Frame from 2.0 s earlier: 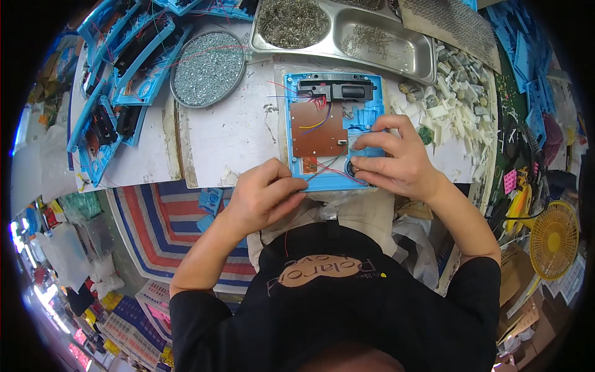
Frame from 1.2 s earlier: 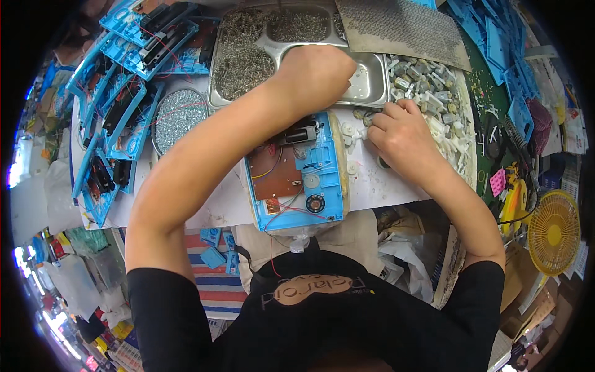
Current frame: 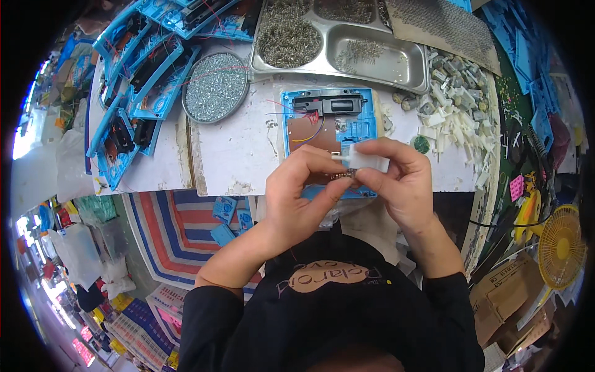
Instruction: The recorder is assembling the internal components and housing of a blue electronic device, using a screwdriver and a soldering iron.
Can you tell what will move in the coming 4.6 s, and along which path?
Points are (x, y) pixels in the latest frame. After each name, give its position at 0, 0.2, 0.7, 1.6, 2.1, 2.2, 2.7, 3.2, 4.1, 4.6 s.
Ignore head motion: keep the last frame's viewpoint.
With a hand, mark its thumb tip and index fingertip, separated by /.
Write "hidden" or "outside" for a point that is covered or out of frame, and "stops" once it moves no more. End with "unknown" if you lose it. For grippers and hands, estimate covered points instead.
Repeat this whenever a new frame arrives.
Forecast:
white plastic slider piece: (366, 159) (374, 166) (410, 69) (381, 207) (433, 182) (425, 177) (364, 154) (353, 154) (365, 156) (365, 156)
left hand: (344, 180)/(339, 173) (341, 174)/(337, 201) (344, 172)/(349, 169) (360, 194)/(362, 210) (362, 153)/(357, 145) (361, 152)/(356, 144) (329, 155)/(329, 149) (332, 157)/(329, 152) (344, 179)/(354, 168) (433, 139)/(422, 127)
right hand: (362, 176)/(355, 145) (367, 184)/(363, 152) (413, 81)/(408, 59) (384, 220)/(373, 192) (441, 195)/(423, 174) (429, 188)/(420, 166) (383, 167)/(374, 149) (371, 165)/(365, 150) (465, 105)/(467, 91) (442, 140)/(451, 124)

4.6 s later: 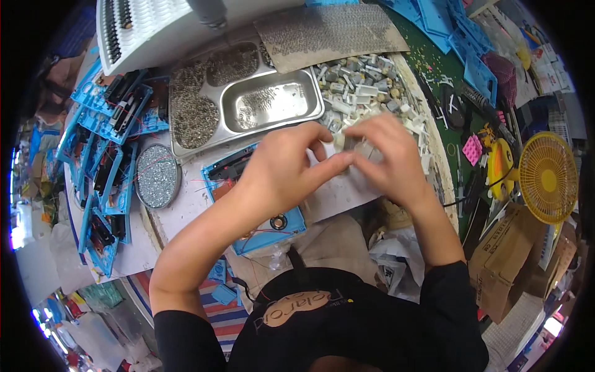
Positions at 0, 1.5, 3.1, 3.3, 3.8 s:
small metal motor: (347, 142) (346, 159) (295, 242) (298, 240) (317, 206)
left hand: (334, 158)/(322, 150) (280, 175)/(279, 164) (290, 240)/(280, 235) (289, 244)/(282, 236) (278, 199)/(271, 183)
right hand: (353, 151)/(354, 132) (356, 165)/(343, 145) (310, 245)/(294, 235) (313, 244)/(297, 234) (327, 210)/(323, 197)

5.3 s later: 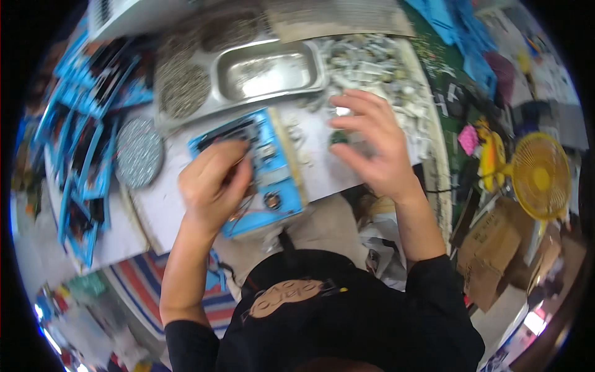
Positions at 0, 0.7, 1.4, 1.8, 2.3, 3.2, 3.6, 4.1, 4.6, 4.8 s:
black soldering iron: hidden hidden (301, 122) (324, 139) (359, 116) (388, 124) (415, 137) (361, 136) (351, 174) (348, 177)
left hand: (246, 156)/(244, 150) (254, 157)/(253, 149) (260, 156)/(257, 149) (272, 155)/(266, 149) (291, 147)/(284, 142) (273, 156)/(268, 153) (262, 163)/(258, 159) (254, 163)/(251, 157) (260, 166)/(260, 155) (262, 168)/(262, 157)
right hand: (340, 144)/(337, 122) (515, 152)/(511, 147) (271, 148)/(272, 96) (288, 143)/(292, 104) (332, 126)/(337, 82) (362, 136)/(373, 94) (400, 143)/(406, 108) (359, 157)/(368, 119) (343, 186)/(354, 161) (340, 190)/(350, 166)

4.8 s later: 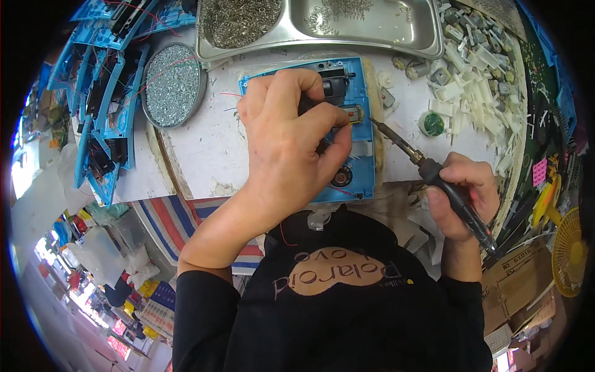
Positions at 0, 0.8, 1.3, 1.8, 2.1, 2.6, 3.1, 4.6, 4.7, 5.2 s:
black soldering iron: (438, 179) (432, 182) (437, 180) (434, 182) (438, 180) (443, 178) (434, 168) (441, 172) stops
right hand: (423, 189)/(444, 168) (413, 187)/(433, 168) (423, 193)/(442, 174) (418, 190)/(439, 172) (422, 190)/(444, 170) (427, 188)/(450, 169) (420, 178)/(439, 157) (425, 182)/(447, 162) (425, 182)/(447, 163) (427, 184)/(450, 166)

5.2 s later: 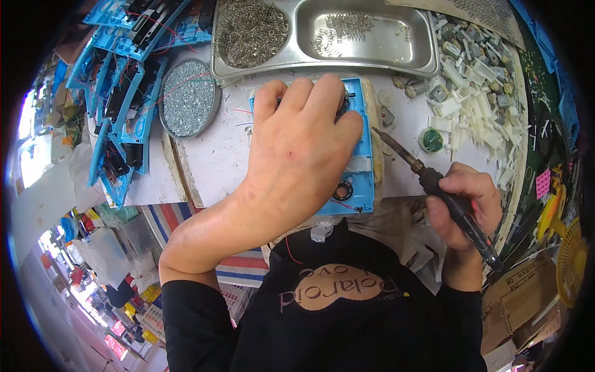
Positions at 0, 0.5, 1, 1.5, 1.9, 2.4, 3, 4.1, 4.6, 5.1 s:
black soldering iron: (438, 189) (448, 178) (415, 128) (325, 79) (322, 86) (422, 108) (387, 188) (394, 189) (400, 184) (390, 179)
left hand: (336, 137)/(339, 132) (266, 143)/(258, 121) (296, 129)/(297, 121) (305, 125)/(304, 117) (306, 129)/(302, 118) (304, 129)/(300, 124) (306, 129)/(297, 128) (309, 129)/(299, 128) (312, 133)/(300, 128) (309, 127)/(297, 121)
right hand: (423, 198)/(445, 180) (439, 191)/(459, 171) (393, 164)/(418, 117) (316, 119)/(307, 66) (314, 118)/(297, 74) (387, 143)/(417, 94) (376, 191)/(384, 183) (385, 193)/(390, 184) (391, 193)/(399, 181) (380, 181)/(385, 171)

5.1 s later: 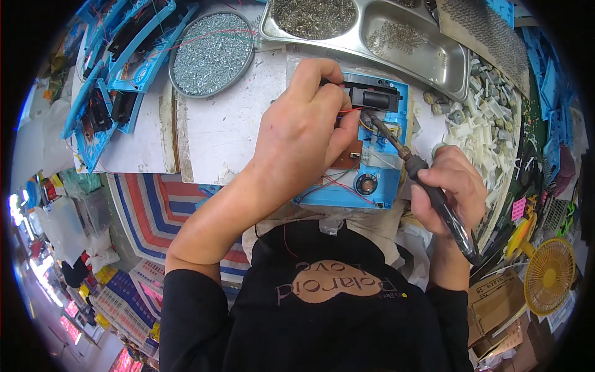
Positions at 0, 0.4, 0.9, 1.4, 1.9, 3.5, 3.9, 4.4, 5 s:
black soldering iron: (425, 179) (422, 175) (422, 174) (444, 188) (450, 188) (438, 213) (436, 211) (441, 212) (443, 215)
left hand: (351, 116)/(342, 106) (350, 116)/(341, 106) (350, 116)/(340, 107) (350, 115)/(340, 106) (349, 121)/(344, 106) (353, 170)/(366, 164) (353, 170)/(367, 163) (351, 171)/(366, 163) (352, 177)/(366, 171)
right hand: (411, 181)/(425, 171) (406, 179)/(422, 167) (406, 176)/(422, 166) (432, 195)/(451, 182) (438, 196)/(457, 183) (433, 225)/(438, 206) (428, 221)/(433, 203) (434, 222)/(440, 203) (435, 224)/(441, 206)

